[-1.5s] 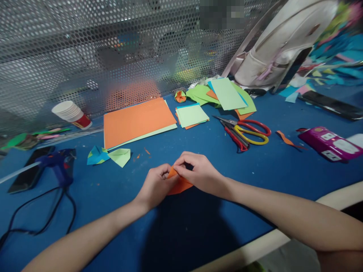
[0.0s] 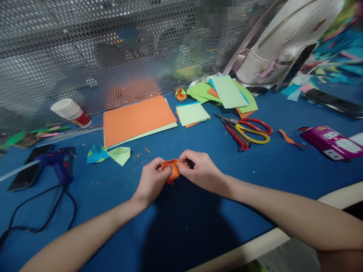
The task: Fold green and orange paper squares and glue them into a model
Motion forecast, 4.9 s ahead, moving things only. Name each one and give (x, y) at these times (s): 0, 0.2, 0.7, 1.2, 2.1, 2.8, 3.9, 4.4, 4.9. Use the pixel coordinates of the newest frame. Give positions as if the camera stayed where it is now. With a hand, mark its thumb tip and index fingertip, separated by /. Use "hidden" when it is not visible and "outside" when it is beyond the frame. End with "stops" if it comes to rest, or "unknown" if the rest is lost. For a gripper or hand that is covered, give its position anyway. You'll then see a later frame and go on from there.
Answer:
folded orange paper: (173, 170) (172, 169) (180, 167) (180, 165) (180, 166) (177, 172) (178, 177) stops
left hand: (172, 167)/(170, 170) (172, 169)/(171, 172) (178, 170)/(178, 162) (180, 170)/(177, 161) (176, 170)/(174, 169) (170, 163)/(172, 165) (173, 166)/(175, 171) (175, 167)/(175, 173) (174, 166)/(178, 171)
right hand: (178, 164)/(182, 169) (177, 167)/(179, 170) (181, 162)/(177, 164) (180, 160)/(176, 162) (182, 163)/(178, 165) (180, 161)/(178, 167) (179, 164)/(177, 169) (179, 165)/(177, 170) (181, 166)/(180, 172)

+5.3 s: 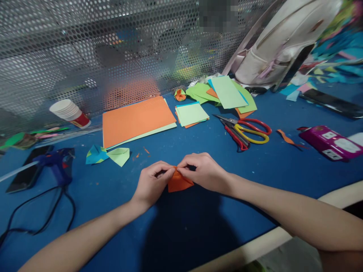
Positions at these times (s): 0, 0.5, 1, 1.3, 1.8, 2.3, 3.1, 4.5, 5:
folded orange paper: (179, 181) (179, 180) (178, 182) (176, 179) (177, 180) (178, 180) (177, 179) (179, 171) (176, 165)
left hand: (174, 169)/(176, 175) (175, 170)/(177, 173) (175, 168)/(177, 171) (173, 166)/(175, 170) (172, 167)/(176, 170) (173, 168)/(177, 171) (173, 168)/(177, 170) (169, 170)/(166, 173) (166, 166)/(163, 171)
right hand: (180, 168)/(180, 176) (181, 168)/(182, 176) (180, 168)/(182, 176) (178, 171)/(178, 175) (177, 170)/(183, 177) (175, 170)/(176, 175) (177, 169)/(178, 174) (178, 164)/(174, 163) (179, 162)/(175, 160)

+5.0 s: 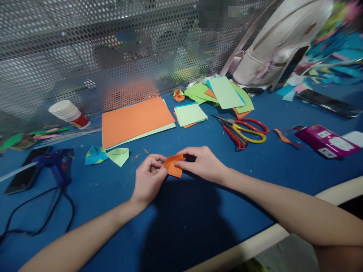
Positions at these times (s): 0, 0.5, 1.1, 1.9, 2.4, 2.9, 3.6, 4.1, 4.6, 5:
folded orange paper: (175, 165) (175, 163) (175, 170) (172, 171) (174, 174) (176, 174) (176, 173) (178, 172) (174, 168) (178, 174)
left hand: (165, 166)/(162, 170) (167, 167)/(163, 170) (173, 169)/(169, 165) (168, 161)/(171, 163) (171, 164)/(175, 165) (171, 163)/(176, 165) (171, 165)/(177, 164) (172, 166)/(178, 164) (167, 161)/(171, 161) (172, 164)/(176, 165)
right hand: (178, 161)/(174, 159) (177, 160)/(179, 164) (178, 166)/(180, 169) (176, 165)/(181, 171) (176, 164)/(176, 168) (177, 163)/(176, 169) (178, 166)/(179, 170) (178, 165)/(177, 168) (179, 161)/(179, 164) (177, 162)/(176, 165)

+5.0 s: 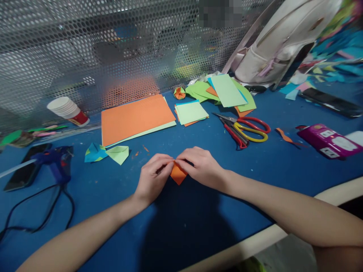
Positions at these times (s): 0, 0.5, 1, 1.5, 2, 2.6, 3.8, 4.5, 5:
folded orange paper: (179, 173) (174, 168) (173, 168) (174, 169) (177, 169) (176, 171) (177, 170) (177, 170) (176, 163)
left hand: (172, 162)/(176, 164) (165, 158)/(169, 160) (168, 158)/(170, 161) (167, 159)/(170, 161) (169, 162)/(170, 166) (172, 162)/(175, 165) (172, 163)/(174, 165) (171, 163)/(173, 170) (173, 162)/(175, 158)

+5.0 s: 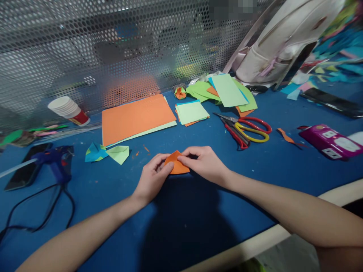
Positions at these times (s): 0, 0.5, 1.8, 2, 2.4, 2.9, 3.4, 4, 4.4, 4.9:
folded orange paper: (177, 163) (173, 162) (172, 179) (168, 172) (144, 149) (148, 149) (157, 152) (161, 155) (163, 155) (158, 150)
folded light green paper: (119, 154) (119, 154) (119, 154) (123, 153) (161, 123) (160, 150) (160, 152) (161, 156) (163, 159) (164, 158)
left hand: (174, 162)/(175, 158) (168, 160)/(168, 149) (178, 179)/(182, 178) (171, 170)/(174, 165) (147, 150)/(148, 142) (150, 152)/(149, 144) (155, 161)/(151, 150) (159, 155)/(155, 153) stops
right hand: (180, 157)/(180, 163) (178, 161)/(180, 161) (126, 152)/(129, 149) (126, 147)/(129, 148) (162, 124)/(168, 126) (162, 142)/(166, 144) (162, 144)/(170, 147) (161, 149)/(162, 152) (163, 151)/(165, 154) (163, 150)/(160, 151)

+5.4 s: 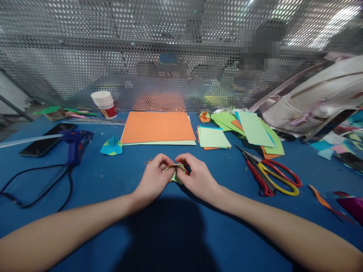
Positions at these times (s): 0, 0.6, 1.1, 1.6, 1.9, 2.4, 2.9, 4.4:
folded orange paper: (176, 167) (174, 168) (172, 167) (178, 175) (180, 171) stops
left hand: (176, 167)/(172, 167) (171, 166)/(170, 165) (169, 170)/(172, 166) (172, 169)/(172, 168) (173, 164)/(176, 164) (175, 166)/(175, 167) (177, 165)/(178, 167) (177, 170)/(178, 165)

